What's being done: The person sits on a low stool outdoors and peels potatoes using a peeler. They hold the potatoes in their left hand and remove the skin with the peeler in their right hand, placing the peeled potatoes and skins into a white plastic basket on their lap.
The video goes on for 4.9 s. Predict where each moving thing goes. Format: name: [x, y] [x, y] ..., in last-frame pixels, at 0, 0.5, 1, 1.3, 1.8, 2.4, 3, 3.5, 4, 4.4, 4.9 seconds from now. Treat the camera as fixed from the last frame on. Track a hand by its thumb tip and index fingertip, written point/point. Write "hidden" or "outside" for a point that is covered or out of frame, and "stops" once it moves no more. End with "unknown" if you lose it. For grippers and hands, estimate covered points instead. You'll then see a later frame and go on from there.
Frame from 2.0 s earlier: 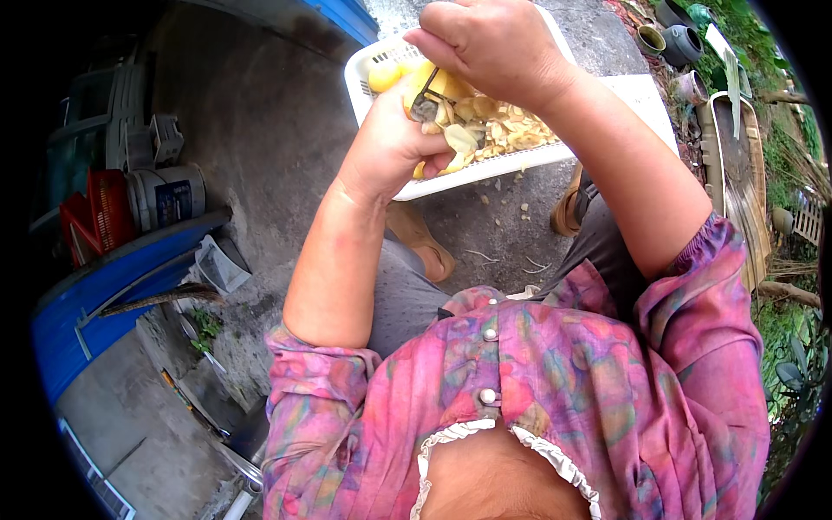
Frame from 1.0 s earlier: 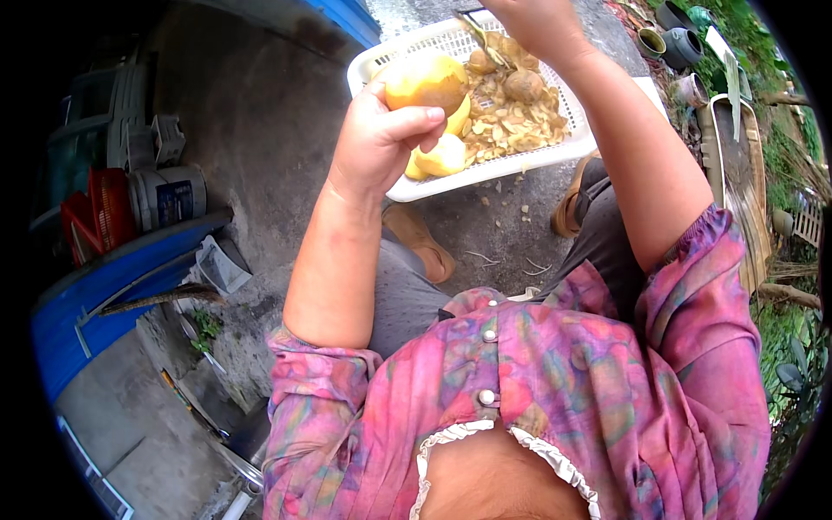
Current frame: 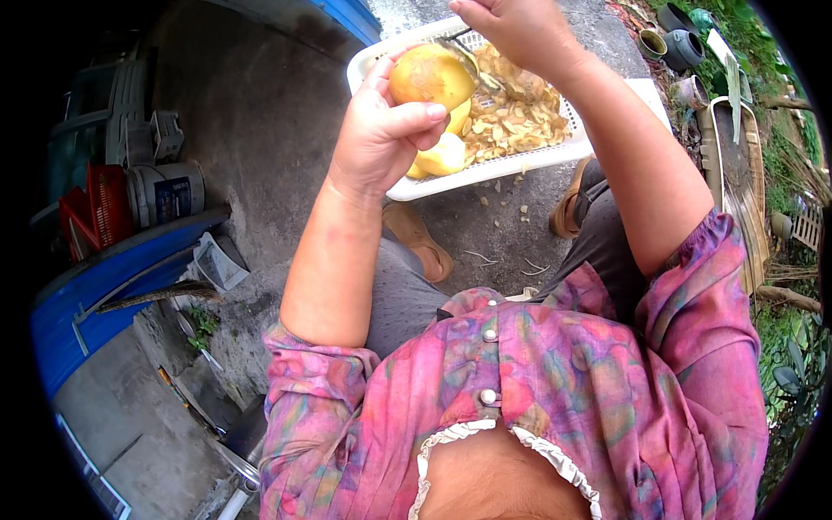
metal vegetable peeler: [464, 44] [467, 43] [466, 48] [464, 49] [445, 80] [487, 30] [481, 31] [479, 27] [457, 59] [453, 62] [489, 30]
large yellow potato: [432, 79] [441, 89] [427, 78] [428, 84] [428, 94] [434, 96] [423, 88] [432, 93] [432, 90] [429, 91] [438, 101]
left hand: [435, 107]/[433, 49] [449, 117]/[450, 61] [417, 93]/[437, 44] [438, 114]/[444, 52] [442, 123]/[453, 74] [444, 130]/[453, 74] [418, 97]/[439, 60] [439, 121]/[452, 59] [444, 114]/[438, 54] [457, 123]/[461, 80] [469, 138]/[466, 93]
right hand: [459, 3]/[476, 9] [460, 6]/[477, 14] [458, 13]/[473, 20] [457, 14]/[475, 23] [429, 34]/[458, 35] [472, 1]/[495, 7] outside/[502, 8] outside/[499, 2] [449, 18]/[471, 26] [449, 16]/[471, 24] outside/[505, 4]

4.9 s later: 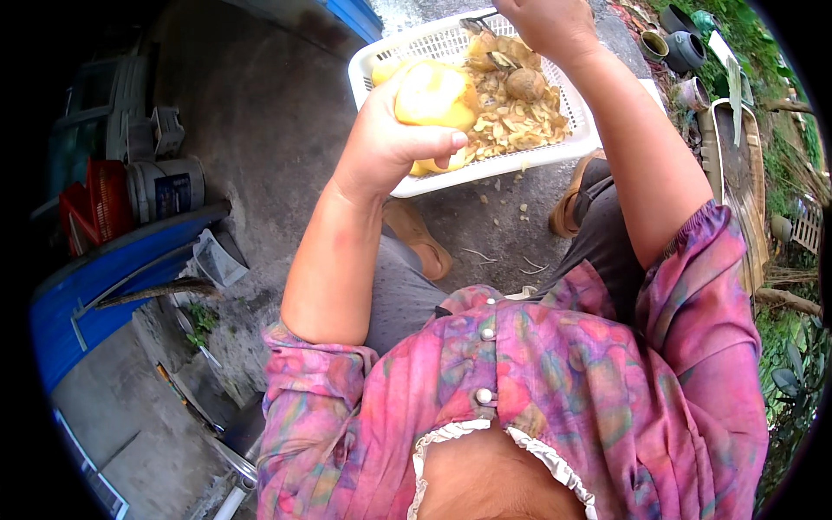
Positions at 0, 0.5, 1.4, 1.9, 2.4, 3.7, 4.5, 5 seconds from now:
metal vegetable peeler: [487, 29] [485, 29] [476, 32] [475, 29] [438, 79] [443, 74] [489, 27] [475, 28]
large yellow potato: [435, 97] [434, 96] [424, 89] [421, 85] [429, 93] [428, 98] [434, 84] [433, 83]
left hand: [467, 135]/[464, 91] [460, 132]/[458, 80] [450, 119]/[461, 80] [440, 113]/[458, 75] [459, 116]/[460, 84] [403, 60]/[438, 58] [394, 61]/[428, 47] [411, 61]/[429, 48]
right hand: outside/[504, 3] outside/[507, 1] outside/[502, 1] outside [431, 32]/[460, 36] [435, 22]/[464, 31] outside/[504, 5] outside

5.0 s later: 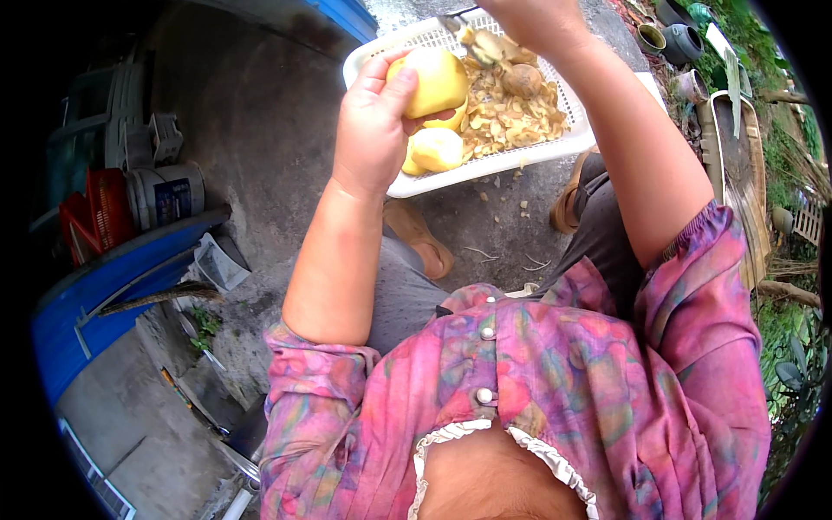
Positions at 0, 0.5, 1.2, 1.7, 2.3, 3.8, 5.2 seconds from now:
metal vegetable peeler: [469, 25] [466, 36] [428, 93] [426, 83] [441, 61] [433, 58] [471, 23]
large yellow potato: [428, 82] [428, 94] [414, 100] [410, 103] [420, 107] [410, 99] [427, 92]
left hand: [404, 61]/[423, 47] [403, 61]/[429, 60] [391, 64]/[420, 60] [395, 62]/[412, 60] [401, 65]/[420, 61] [370, 68]/[418, 63] [466, 133]/[458, 62]
right hand: outside outside/[486, 3] [417, 35]/[440, 38] [415, 29]/[444, 32] [435, 15]/[461, 21] [426, 12]/[451, 20] outside

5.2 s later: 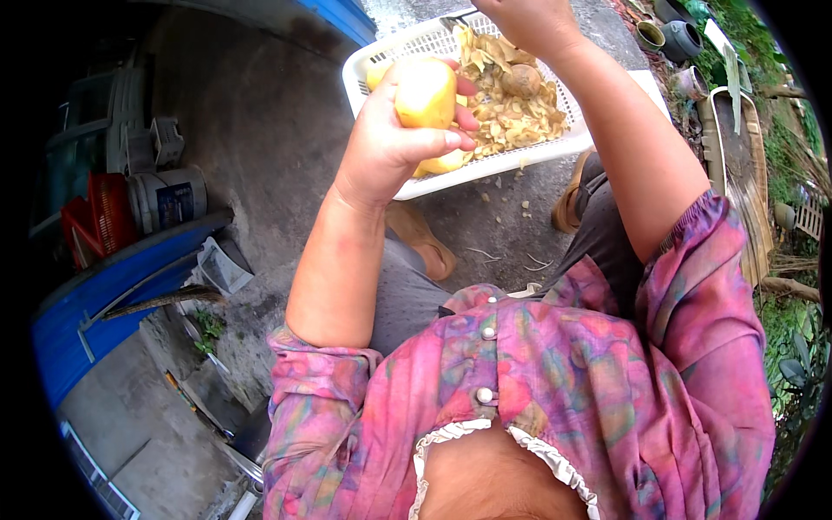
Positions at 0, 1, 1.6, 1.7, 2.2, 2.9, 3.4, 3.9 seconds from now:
metal vegetable peeler: [468, 25] [434, 79] [433, 76] [454, 52] [446, 78] [453, 60] [471, 39] [457, 34]
large yellow potato: [425, 95] [422, 96] [428, 105] [442, 100] [438, 106] [441, 109] [444, 104] [429, 99]
left hand: [464, 135]/[455, 65] [451, 128]/[443, 76] [452, 136]/[449, 80] [463, 135]/[451, 77] [468, 126]/[452, 74] [470, 143]/[455, 80] [464, 138]/[440, 74] [462, 140]/[447, 73]
right hand: outside [421, 39]/[448, 36] [421, 30]/[453, 32] [440, 7]/[468, 13] [434, 31]/[459, 35] [440, 17]/[464, 20] outside/[483, 4] outside

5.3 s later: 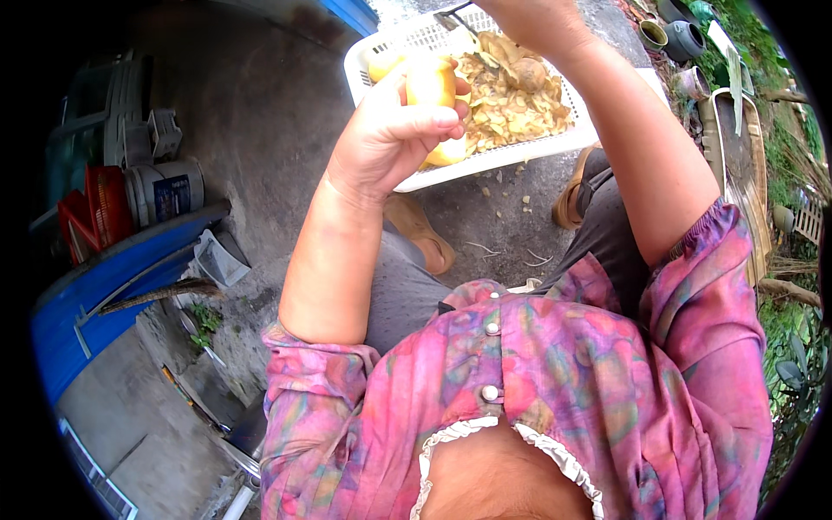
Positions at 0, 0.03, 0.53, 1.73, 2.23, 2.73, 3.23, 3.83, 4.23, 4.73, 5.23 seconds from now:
metal vegetable peeler: [462, 22] [461, 22] [477, 16] [439, 94] [436, 87] [452, 41] [438, 62] [460, 29] [462, 27] [475, 21] [437, 67]
large yellow potato: [430, 83] [431, 82] [438, 84] [435, 90] [437, 88] [443, 99] [435, 94] [435, 83] [435, 80] [431, 82] [418, 78]
left hand: [449, 117]/[459, 64] [451, 118]/[461, 64] [464, 111]/[476, 68] [469, 131]/[465, 65] [469, 133]/[476, 69] [463, 138]/[482, 76] [466, 126]/[470, 67] [461, 126]/[468, 67] [456, 113]/[466, 65] [446, 118]/[466, 71] [438, 94]/[442, 51]
right hand: outside outside outside [409, 32]/[445, 28] [415, 27]/[445, 20] [440, 6]/[464, 12] [426, 16]/[452, 18] outside outside outside [429, 18]/[454, 21]

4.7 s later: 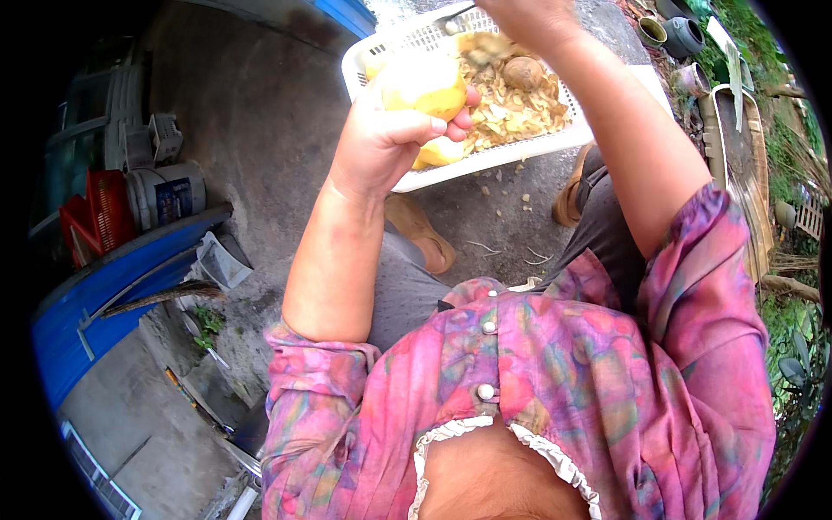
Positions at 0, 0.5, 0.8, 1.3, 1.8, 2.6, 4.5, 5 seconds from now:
metal vegetable peeler: [465, 22] [429, 69] [462, 23] [445, 33] [471, 23] outside [447, 54] [454, 41]
large yellow potato: [422, 84] [410, 80] [408, 83] [408, 84] [421, 95] [458, 84] hidden hidden
round brown potato: [523, 73] [523, 73] [523, 73] [523, 73] [523, 73] [530, 70] [422, 87] [407, 73]
left hand: [437, 119]/[456, 72] [429, 96]/[432, 53] [413, 92]/[431, 56] [382, 73]/[429, 56] [428, 113]/[433, 76] [539, 78]/[511, 60] [404, 55]/[436, 48] [377, 55]/[404, 44]
right hand: outside [419, 21]/[444, 23] outside outside outside outside [432, 8]/[464, 21] [431, 14]/[453, 37]

